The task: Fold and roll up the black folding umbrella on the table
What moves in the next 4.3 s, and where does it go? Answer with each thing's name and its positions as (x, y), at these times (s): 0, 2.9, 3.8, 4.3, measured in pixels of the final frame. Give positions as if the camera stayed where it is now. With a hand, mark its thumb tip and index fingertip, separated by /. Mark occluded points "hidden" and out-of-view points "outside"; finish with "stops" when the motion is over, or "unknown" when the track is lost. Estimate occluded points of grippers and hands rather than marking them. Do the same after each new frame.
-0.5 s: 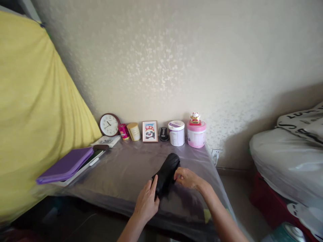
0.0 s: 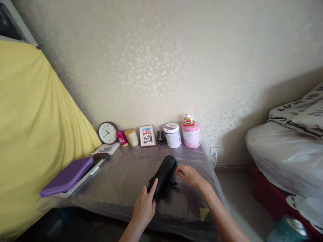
black folding umbrella: (164, 177) (167, 175) (177, 183) (171, 186)
left hand: (150, 199)/(155, 180) (163, 201)/(164, 197) (164, 206)/(163, 190) (161, 207)/(163, 188)

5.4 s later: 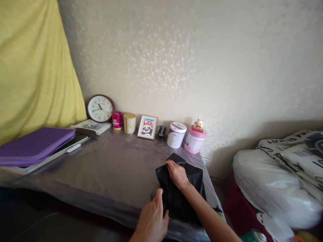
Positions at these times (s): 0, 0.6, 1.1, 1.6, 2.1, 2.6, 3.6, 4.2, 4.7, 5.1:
left hand: (165, 210)/(162, 190) (162, 216)/(169, 190) (162, 216)/(166, 190) (164, 215)/(165, 189) (166, 215)/(162, 188) (165, 213)/(161, 188) (165, 212)/(161, 189) (165, 214)/(162, 189) (166, 212)/(164, 185) (164, 214)/(169, 188)
right hand: (169, 165)/(166, 165) (169, 178)/(165, 177) (165, 183)/(161, 181) (170, 165)/(171, 169) (191, 158)/(189, 158) (207, 196)/(200, 188) (203, 184)/(197, 182) (169, 165)/(165, 163) (167, 167)/(163, 166) (165, 168)/(163, 166)

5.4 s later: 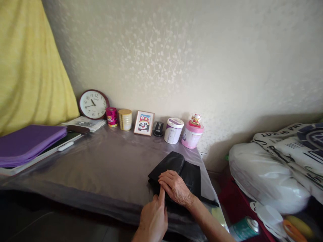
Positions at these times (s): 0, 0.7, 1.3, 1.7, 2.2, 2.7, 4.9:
right hand: (161, 183)/(158, 182) (172, 154)/(171, 157) (205, 192)/(196, 183) (200, 187)/(195, 186) (175, 158)/(172, 156) (162, 161)/(160, 161) (152, 185)/(152, 189)

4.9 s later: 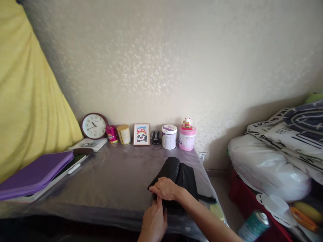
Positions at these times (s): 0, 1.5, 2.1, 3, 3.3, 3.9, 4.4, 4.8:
left hand: (162, 208)/(159, 194) (162, 206)/(156, 190) (159, 205)/(150, 189) (160, 206)/(158, 188) (160, 205)/(156, 187) stops
right hand: (151, 191)/(152, 195) (168, 160)/(164, 160) (157, 165)/(156, 167) (163, 182)/(158, 180) (164, 167)/(161, 165) (158, 167)/(159, 169) (187, 163)/(183, 161) (196, 186)/(188, 178)

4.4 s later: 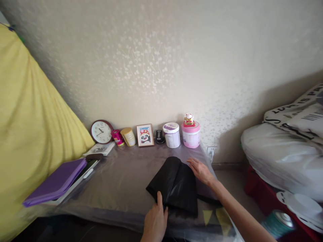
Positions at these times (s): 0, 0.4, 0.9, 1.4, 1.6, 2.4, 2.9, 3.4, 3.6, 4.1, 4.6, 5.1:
right hand: (190, 164)/(186, 162) (201, 189)/(191, 180) (196, 186)/(186, 182) (172, 169)/(165, 167) (162, 167)/(158, 167) (159, 171)/(157, 169) (170, 179)/(165, 175) (174, 160)/(174, 160) (173, 157)/(174, 160) (168, 155)/(168, 158) (166, 155)/(166, 158) (165, 180)/(161, 180)

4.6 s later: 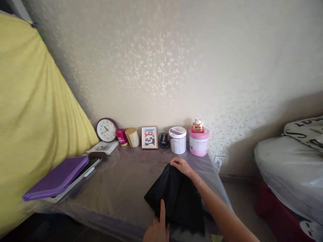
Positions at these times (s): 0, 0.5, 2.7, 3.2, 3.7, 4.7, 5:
black folding umbrella: (175, 197) (173, 193) (212, 221) (177, 203) (179, 203) (178, 204) (175, 202)
left hand: (163, 225)/(162, 202) (164, 225)/(161, 202) outside (160, 229)/(157, 219) (166, 229)/(158, 205) (167, 227)/(161, 207) (165, 230)/(160, 208)
right hand: (171, 163)/(171, 165) (169, 192)/(164, 191) unknown

